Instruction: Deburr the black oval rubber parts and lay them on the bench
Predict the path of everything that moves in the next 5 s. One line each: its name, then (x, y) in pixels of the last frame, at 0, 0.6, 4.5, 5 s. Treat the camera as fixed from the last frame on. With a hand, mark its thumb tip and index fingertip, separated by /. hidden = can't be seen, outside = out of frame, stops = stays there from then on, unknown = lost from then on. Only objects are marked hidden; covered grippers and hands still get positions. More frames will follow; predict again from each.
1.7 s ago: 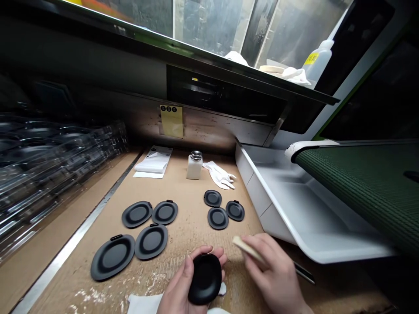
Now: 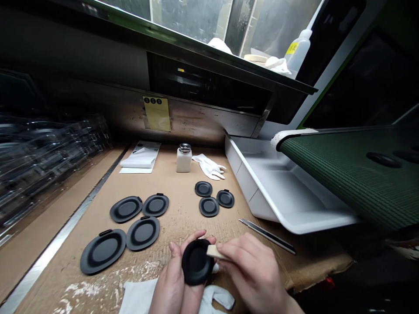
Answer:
beige half-round felt pad: (219, 253) (223, 253) (242, 252) (242, 252)
left hand: (180, 239)/(202, 231) (178, 240)/(200, 232) (189, 244)/(206, 241) (187, 243)/(206, 239)
right hand: (226, 259)/(214, 252) (220, 252)/(217, 240) unknown

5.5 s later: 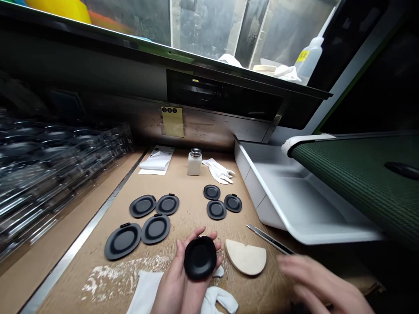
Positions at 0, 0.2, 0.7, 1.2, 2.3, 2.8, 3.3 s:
metal utility knife: (273, 242) (273, 242) (270, 240) hidden (205, 257) (204, 259) (210, 254)

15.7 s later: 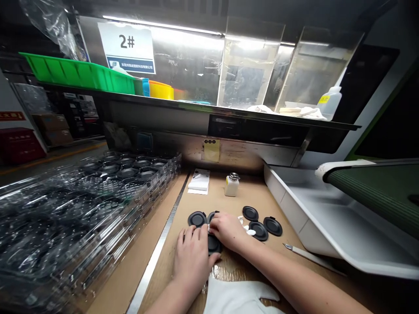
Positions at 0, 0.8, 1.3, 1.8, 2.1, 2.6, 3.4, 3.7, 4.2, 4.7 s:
white cotton glove: (240, 227) (231, 216) (220, 224) (224, 218) (281, 235) (287, 245) (273, 240) (280, 239) (279, 242) (280, 238)
left hand: (215, 253)/(208, 228) (217, 234)/(214, 214) (201, 223)/(201, 208) (205, 222)/(202, 206) (236, 233)/(233, 219) (268, 264)/(263, 238) (261, 228)/(254, 216) (252, 213)/(247, 206) (248, 204)/(245, 201) (248, 212)/(243, 203)
right hand: (210, 230)/(213, 231) (215, 214)/(219, 212) (207, 209)/(211, 207) (217, 209)/(221, 207) (263, 223)/(268, 227) (263, 239)/(264, 242) (259, 216)/(261, 216) (270, 210)/(274, 211) (270, 214)/(273, 216) (270, 210)/(272, 212)

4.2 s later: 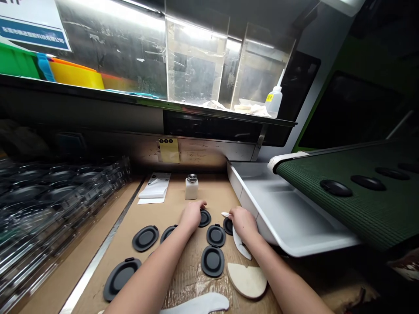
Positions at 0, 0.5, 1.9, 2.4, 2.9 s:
white cotton glove: (240, 240) (240, 237) (223, 234) (215, 184) (228, 189)
left hand: (207, 209)/(206, 205) (206, 218)/(202, 209) (204, 219)/(203, 206) (209, 212)/(204, 205) (213, 211)/(208, 208)
right hand: (229, 216)/(232, 216) (228, 212)/(231, 213) (203, 214)/(205, 210) (218, 182)/(217, 176) outside

